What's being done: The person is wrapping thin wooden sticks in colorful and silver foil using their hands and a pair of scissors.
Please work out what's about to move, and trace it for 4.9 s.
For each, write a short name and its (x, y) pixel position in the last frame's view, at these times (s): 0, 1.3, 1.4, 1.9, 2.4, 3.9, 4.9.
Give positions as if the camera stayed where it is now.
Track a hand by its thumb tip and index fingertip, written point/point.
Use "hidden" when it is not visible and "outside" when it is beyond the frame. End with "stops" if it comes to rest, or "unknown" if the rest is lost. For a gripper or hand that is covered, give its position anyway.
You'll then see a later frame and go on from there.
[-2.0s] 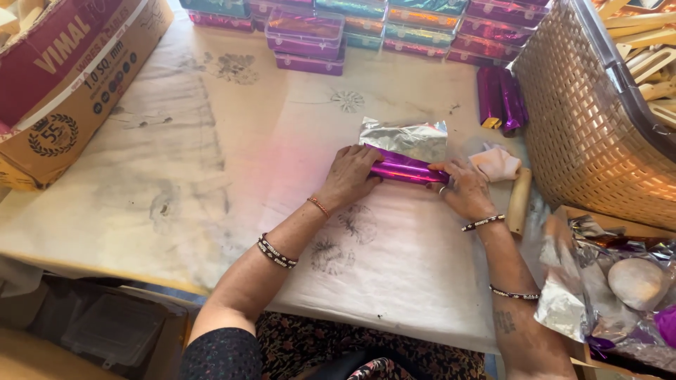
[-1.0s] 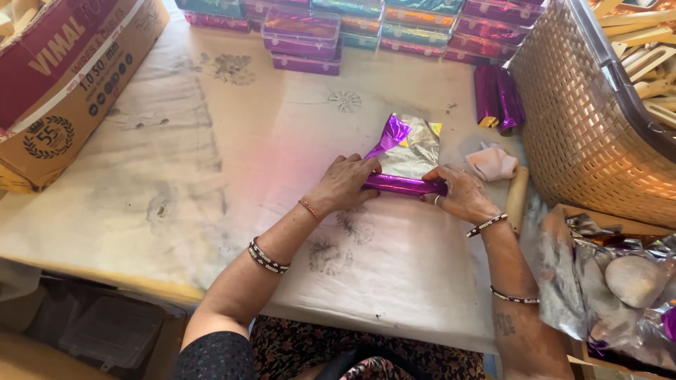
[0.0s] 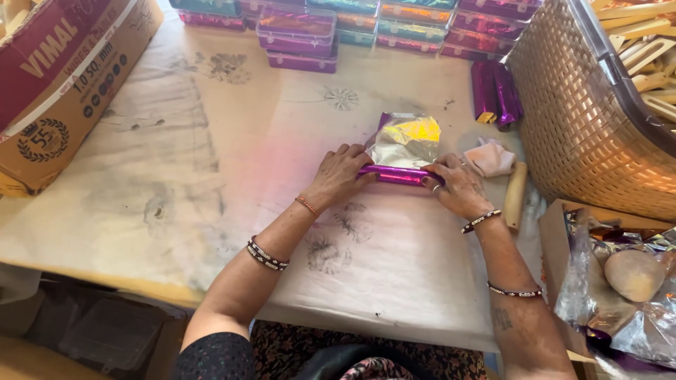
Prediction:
left hand: (373, 178)/(370, 164) (371, 172)/(376, 153) (371, 172)/(374, 151) (375, 170)/(373, 162) (374, 171)/(377, 152) stops

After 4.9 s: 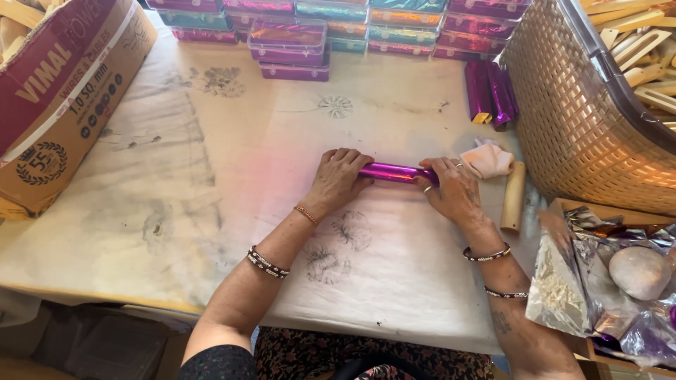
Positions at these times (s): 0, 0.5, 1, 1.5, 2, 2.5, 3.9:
purple foil-wrapped stick bundle: (394, 172) (397, 173) (395, 173) (397, 173) (396, 172) (396, 172) (398, 155)
left hand: (370, 179)/(370, 161) (363, 176)/(369, 158) (364, 180)/(369, 159) (362, 175)/(369, 158) (367, 181)/(369, 160) (364, 173)/(366, 155) (359, 165)/(358, 137)
right hand: (417, 179)/(422, 164) (420, 186)/(422, 169) (424, 181)/(427, 168) (420, 187)/(425, 166) (419, 189)/(422, 163) (425, 185)/(423, 167) (430, 172)/(430, 154)

